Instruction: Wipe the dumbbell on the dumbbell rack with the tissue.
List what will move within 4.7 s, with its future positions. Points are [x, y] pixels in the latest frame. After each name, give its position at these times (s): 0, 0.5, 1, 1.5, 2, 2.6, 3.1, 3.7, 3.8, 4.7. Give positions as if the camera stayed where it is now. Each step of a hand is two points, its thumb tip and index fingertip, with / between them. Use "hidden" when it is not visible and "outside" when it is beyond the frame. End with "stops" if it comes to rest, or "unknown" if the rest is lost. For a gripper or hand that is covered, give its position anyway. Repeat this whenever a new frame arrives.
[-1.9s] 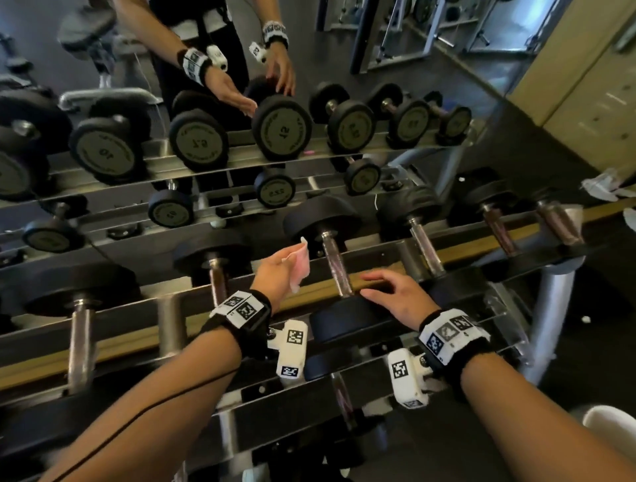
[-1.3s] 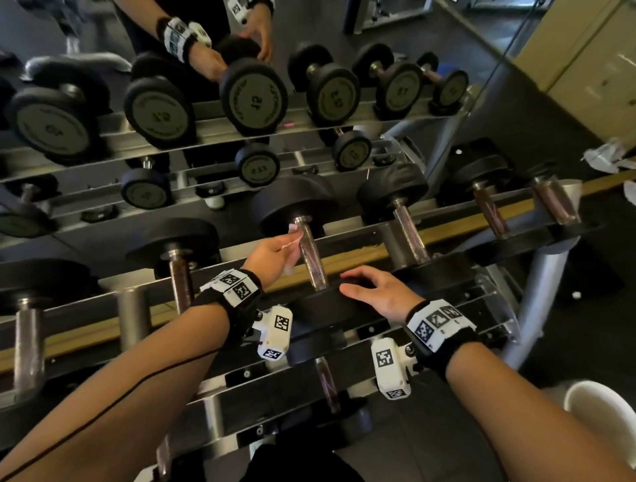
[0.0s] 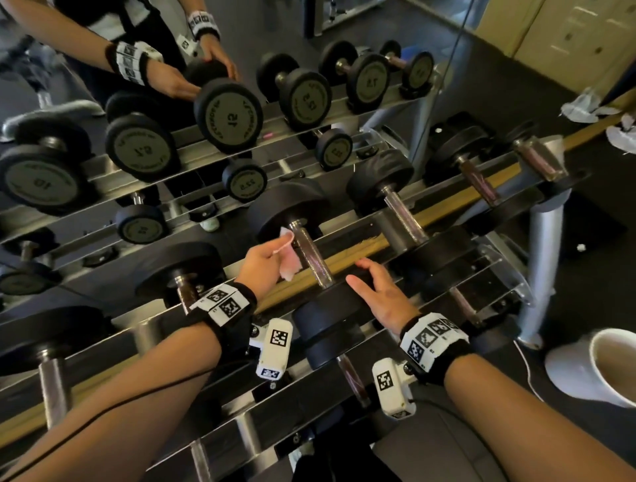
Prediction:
pinkish-white tissue: [288, 256] [318, 272] [300, 257] [279, 274] [298, 270] [302, 275] [305, 277] [297, 260] [300, 267] [299, 257]
left hand: [287, 251]/[296, 240] [310, 284]/[330, 275] [308, 261]/[318, 256] [271, 264]/[275, 251] [288, 265]/[303, 257] [305, 265]/[313, 257] [308, 270]/[315, 264] [295, 254]/[303, 245] [300, 260]/[309, 250] [303, 251]/[311, 253]

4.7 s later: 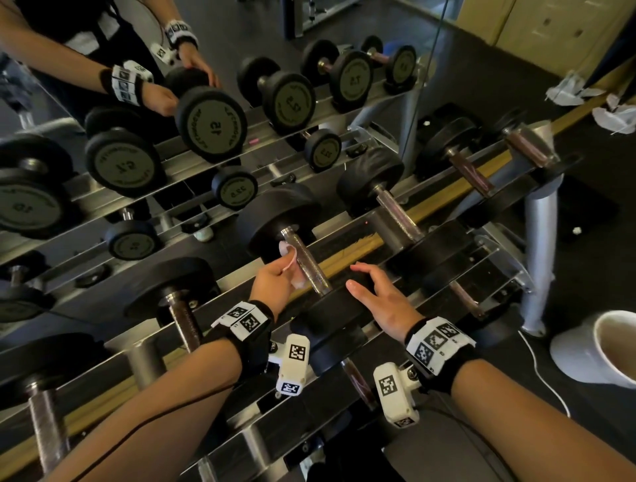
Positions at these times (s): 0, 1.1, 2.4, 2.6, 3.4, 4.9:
pinkish-white tissue: [292, 265] [295, 291] [322, 268] [341, 262] [318, 248] [317, 245]
left hand: [296, 259]/[305, 259] [296, 281]/[307, 280] [306, 259]/[306, 238] [321, 256]/[311, 237] [325, 305]/[302, 291] [323, 304]/[309, 294]
right hand: [348, 284]/[350, 267] [347, 283]/[349, 268] [338, 266]/[332, 245] [350, 252]/[354, 247] [315, 246]/[300, 243] [314, 239]/[301, 241]

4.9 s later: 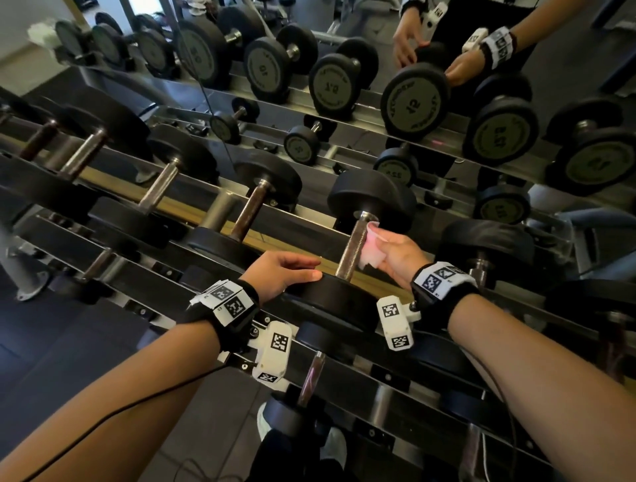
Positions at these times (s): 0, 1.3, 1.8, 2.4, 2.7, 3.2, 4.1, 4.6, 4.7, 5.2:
pinkish-white tissue: [373, 246] [386, 263] [368, 269] [370, 274] [360, 253] [376, 252] [371, 251] [399, 265] [417, 269] [540, 314]
left hand: [319, 277]/[322, 263] [320, 276]/[322, 266] [318, 276]/[320, 267] [318, 275]/[321, 267] [319, 276]/[321, 266] [318, 276]/[322, 266] [320, 276]/[322, 268] [322, 279]/[326, 271] [329, 271]/[337, 258] [450, 320]/[453, 308]
right hand: [374, 238]/[366, 232] [395, 256]/[387, 254] [374, 272]/[356, 261] [377, 280]/[360, 260] [368, 265]/[364, 235] [384, 268]/[373, 235] [374, 264]/[366, 233] [407, 270]/[397, 249] [428, 270]/[419, 249] [552, 312]/[536, 295]

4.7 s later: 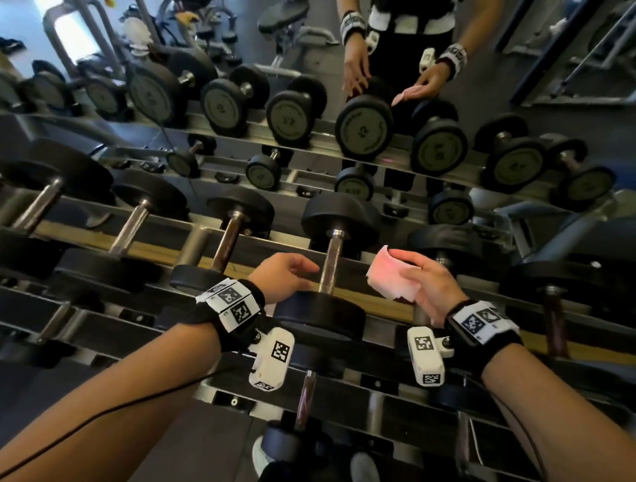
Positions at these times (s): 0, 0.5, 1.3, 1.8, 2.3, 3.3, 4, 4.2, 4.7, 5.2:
pinkish-white tissue: [392, 275] [496, 298] [458, 303] [475, 287] [460, 320] [446, 299] [434, 296] [430, 291] [437, 277] [450, 302]
left hand: [315, 288]/[321, 275] [426, 316]/[427, 304] [436, 340]/[430, 326] [436, 340]/[430, 328] [435, 341]/[427, 322] [433, 338]/[406, 317] [431, 339]/[399, 311] [431, 339]/[401, 313] [430, 339]/[406, 318] [432, 338]/[408, 318]
right hand: [400, 274]/[390, 257] [504, 295]/[490, 282] [455, 298]/[444, 286] [472, 277]/[467, 270] [455, 322]/[446, 325] [456, 306]/[442, 318] [445, 303]/[421, 295] [441, 301]/[420, 301] [441, 278]/[430, 290] [452, 294]/[440, 304]

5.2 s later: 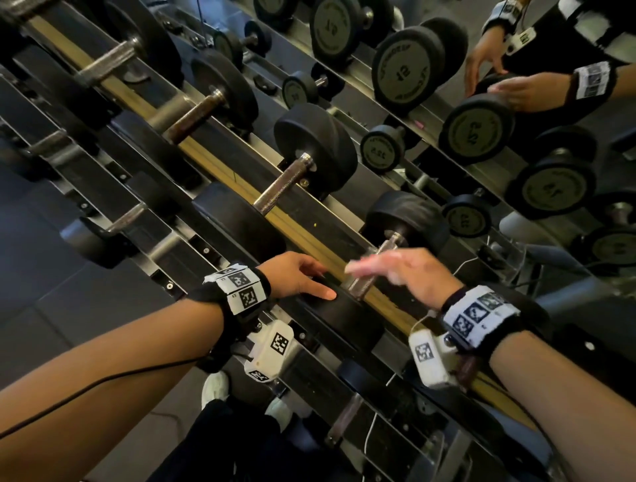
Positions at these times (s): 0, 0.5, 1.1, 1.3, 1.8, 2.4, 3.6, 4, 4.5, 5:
pinkish-white tissue: [366, 267] [369, 295] [381, 290] [381, 299] [385, 290] [391, 277] [398, 282] [414, 288] [382, 294] [379, 274]
left hand: [332, 296]/[328, 272] [335, 296]/[338, 278] stops
right hand: [369, 258]/[357, 266] [369, 306]/[358, 304] [382, 277]/[374, 267] [387, 303]/[377, 285] [386, 282]/[380, 267] [387, 265]/[378, 261] [411, 281]/[409, 264] [423, 287]/[418, 272] [380, 304]/[378, 273] [385, 288]/[385, 260]

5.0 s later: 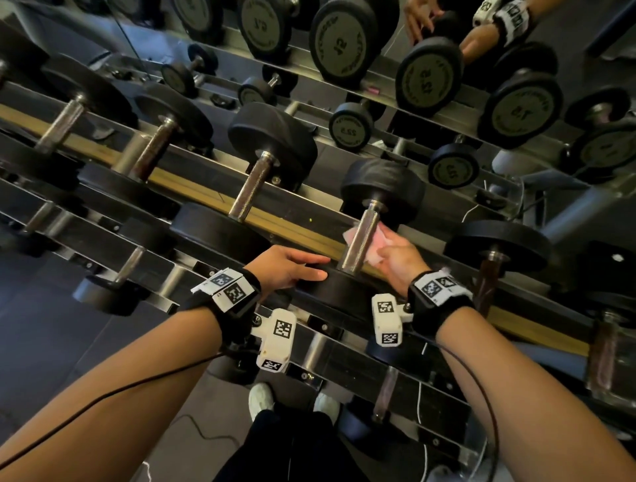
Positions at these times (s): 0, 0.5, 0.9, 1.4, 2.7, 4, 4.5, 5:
pinkish-white tissue: [368, 244] [397, 239] [379, 266] [374, 269] [377, 265] [345, 228] [334, 237] [341, 245]
left hand: [324, 277]/[330, 259] [323, 275]/[329, 259] [325, 278]/[330, 261] [323, 276]/[330, 260] [325, 278]/[333, 255] [345, 216]/[356, 220] [342, 235]/[349, 237] [348, 239]/[353, 245]
right hand: [377, 256]/[370, 230] [393, 238]/[384, 224] [378, 264]/[365, 249] [373, 274]/[356, 260] [386, 272]/[365, 255] [379, 282]/[374, 285] stops

